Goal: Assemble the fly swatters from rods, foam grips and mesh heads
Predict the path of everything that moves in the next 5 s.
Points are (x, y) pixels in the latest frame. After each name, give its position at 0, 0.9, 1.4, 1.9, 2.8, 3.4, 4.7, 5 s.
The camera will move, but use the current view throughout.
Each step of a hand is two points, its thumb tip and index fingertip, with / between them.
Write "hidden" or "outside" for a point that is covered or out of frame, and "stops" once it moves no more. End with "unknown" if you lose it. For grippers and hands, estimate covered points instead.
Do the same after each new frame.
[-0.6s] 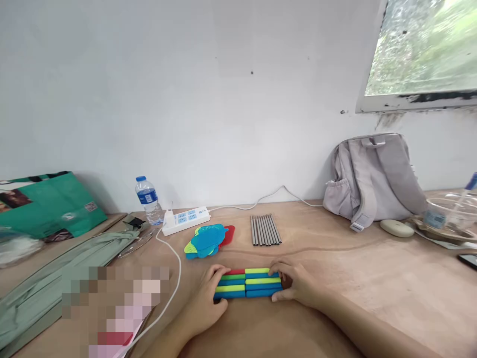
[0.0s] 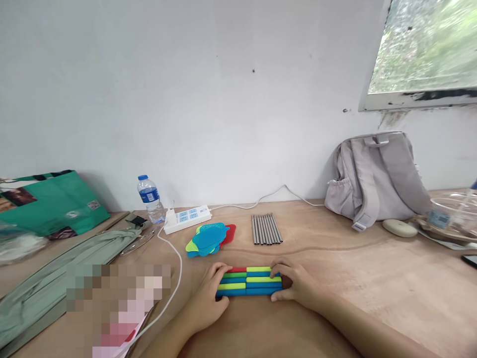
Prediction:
blue foam grip: (263, 291) (263, 291) (263, 291) (263, 291) (275, 295) (281, 293) (289, 309) (297, 317)
metal rod: (277, 228) (277, 228) (277, 228) (281, 229) (311, 277) (324, 286) (308, 300) (309, 308)
left hand: (219, 299)/(234, 271) (205, 264)/(204, 265) (220, 274)/(222, 276) (259, 297)/(264, 292) (266, 297)/(271, 296) (271, 295)/(274, 294) (283, 316)/(286, 320) (282, 325)/(291, 327)
right hand: (273, 303)/(272, 282) (335, 232)/(339, 238) (302, 242)/(302, 239) (291, 243)/(285, 244) (303, 296)/(295, 295) (301, 292)/(290, 289) (311, 303)/(311, 309) (310, 313)/(305, 319)

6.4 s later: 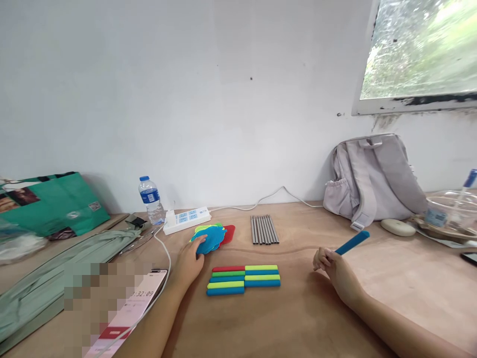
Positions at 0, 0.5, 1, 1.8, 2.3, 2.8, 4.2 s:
blue foam grip: (353, 243) (360, 240) (351, 244) (333, 244) (333, 245) (340, 247) (328, 267)
metal rod: (326, 260) (325, 259) (321, 254) (310, 261) (309, 264) (308, 266) (310, 279)
blue mesh swatter head: (209, 238) (210, 238) (245, 262) (270, 290) (271, 292) (263, 295) (267, 305)
left hand: (198, 254)/(207, 236) (199, 243)/(205, 237) (225, 254)/(222, 246) (252, 271)/(252, 267) (252, 270)/(250, 265) (253, 274)/(243, 264) (271, 296)/(267, 286)
right hand: (323, 248)/(330, 267) (327, 246)/(321, 253) (324, 243)/(322, 254) (314, 246)/(314, 258) (313, 249)/(313, 259) (316, 255)/(316, 264) (323, 252)/(334, 268)

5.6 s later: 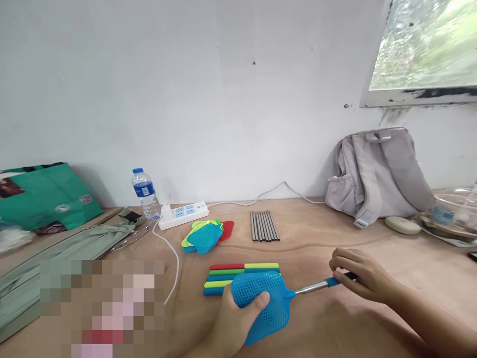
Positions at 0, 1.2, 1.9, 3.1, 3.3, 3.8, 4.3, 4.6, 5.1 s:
blue foam grip: (341, 279) (371, 243) (393, 257) stops
metal rod: (312, 287) (356, 234) stops
blue mesh swatter head: (262, 304) (327, 216) stops
blue foam grip: hidden (265, 282) (265, 282) (268, 283) (269, 284) (271, 287) (272, 290) stops
metal rod: hidden (275, 225) (274, 225) (318, 281) (317, 281) (318, 284) (321, 291) (322, 295) (306, 296)
left hand: (266, 291)/(257, 280) (248, 278)/(248, 302) (245, 279)/(248, 288) (251, 291)/(259, 288) (252, 293)/(260, 291) (255, 297)/(263, 297) (254, 295)/(267, 297) (255, 292)/(269, 297) (259, 295)/(271, 297)
right hand: (331, 273)/(334, 280) (353, 240)/(352, 237) (281, 233)/(276, 234) (295, 284)/(290, 287) (295, 283)/(288, 284) (294, 284)/(292, 288) (297, 290)/(295, 293) (298, 292)/(296, 296) (305, 303)/(301, 296)

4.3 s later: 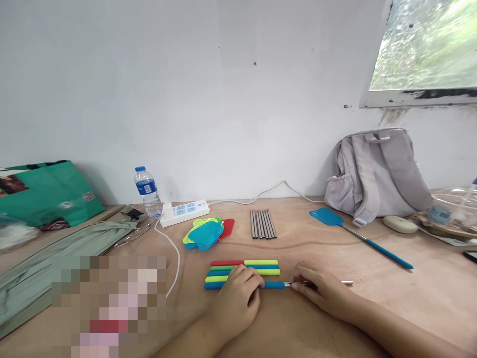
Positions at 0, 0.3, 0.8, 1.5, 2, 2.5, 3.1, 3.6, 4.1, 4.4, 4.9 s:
blue foam grip: (271, 285) (272, 286) (273, 288) (273, 282) (281, 294) (288, 304) (292, 304) (341, 267) (351, 239) (354, 240) (350, 244)
metal rod: (317, 284) (318, 288) (304, 289) (297, 276) (303, 284) (306, 295) hidden hidden (323, 261) (322, 260) (320, 251)
blue mesh swatter head: (206, 234) (206, 234) (206, 234) (206, 234) (206, 234) (206, 234) (206, 234) (209, 232) (208, 233) (209, 230) (251, 256)
left hand: (254, 290)/(267, 292) (255, 288)/(268, 292) (259, 291)/(270, 292) (261, 287)/(264, 288) (271, 304)/(271, 302) (279, 316)/(275, 314) (282, 318)/(280, 316) (204, 243)/(204, 229) (203, 246)/(208, 233) (198, 240)/(207, 229) (237, 252)/(237, 248)
right hand: (295, 285)/(294, 288) (296, 288)/(295, 291) (303, 298)/(300, 291) (305, 272)/(306, 278) (309, 284)/(308, 285) (313, 294)/(307, 301) (306, 301)/(305, 307) (314, 261)/(326, 276) (325, 243)/(329, 268) (325, 242)/(325, 264) (322, 242)/(317, 249)

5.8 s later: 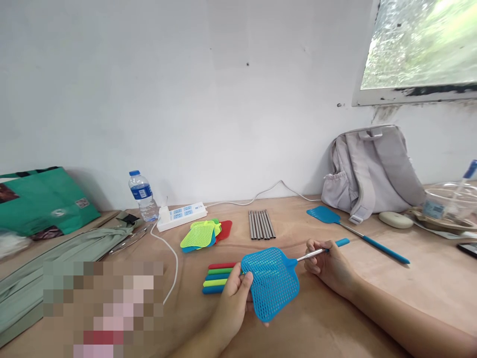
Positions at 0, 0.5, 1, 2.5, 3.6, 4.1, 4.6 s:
blue foam grip: (341, 243) (344, 244) (341, 253) (321, 262) (323, 268) (358, 259) (398, 248)
metal rod: (314, 254) (309, 261) (309, 272) (302, 272) (295, 271) (327, 249) (358, 227)
blue mesh swatter head: (271, 282) (262, 287) (264, 306) (261, 299) (251, 281) (295, 243) (329, 213)
left hand: (257, 271)/(256, 263) (262, 280)/(249, 261) (272, 304)/(280, 319) (273, 300)/(274, 297) (237, 265)/(269, 283) (253, 282)/(266, 286) (257, 310)/(267, 318)
right hand: (316, 245)/(315, 253) (314, 248)/(313, 259) (314, 259)/(314, 283) (314, 251)/(331, 253) (316, 273)/(314, 272) unknown

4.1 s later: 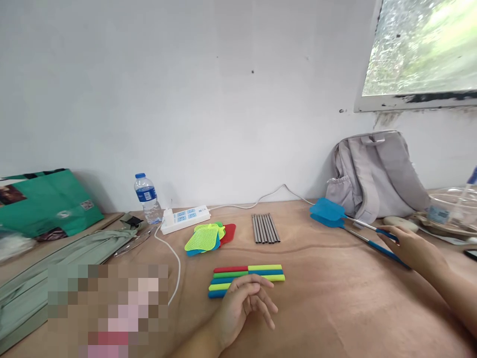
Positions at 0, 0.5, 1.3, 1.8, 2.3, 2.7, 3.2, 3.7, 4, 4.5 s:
blue foam grip: (366, 263) (407, 253) stops
metal rod: (335, 253) (367, 232) stops
blue mesh swatter head: (301, 246) (334, 217) stops
metal rod: (275, 228) (275, 228) (278, 229) (291, 239) (322, 257) (324, 266) (341, 274) (365, 327) (368, 336) (317, 288)
yellow-green foam grip: (268, 277) (268, 277) (268, 277) (269, 280) (272, 283) (272, 281) (282, 283) (299, 316) (302, 325) (287, 297)
left hand: (260, 286)/(273, 291) (265, 315)/(274, 323) (250, 287)/(259, 280) (252, 288)/(263, 286) (259, 286)/(266, 284) (260, 285)/(266, 284) (266, 289)/(274, 289) (277, 313)/(288, 320) (280, 321)/(289, 325) (277, 303)/(283, 301)

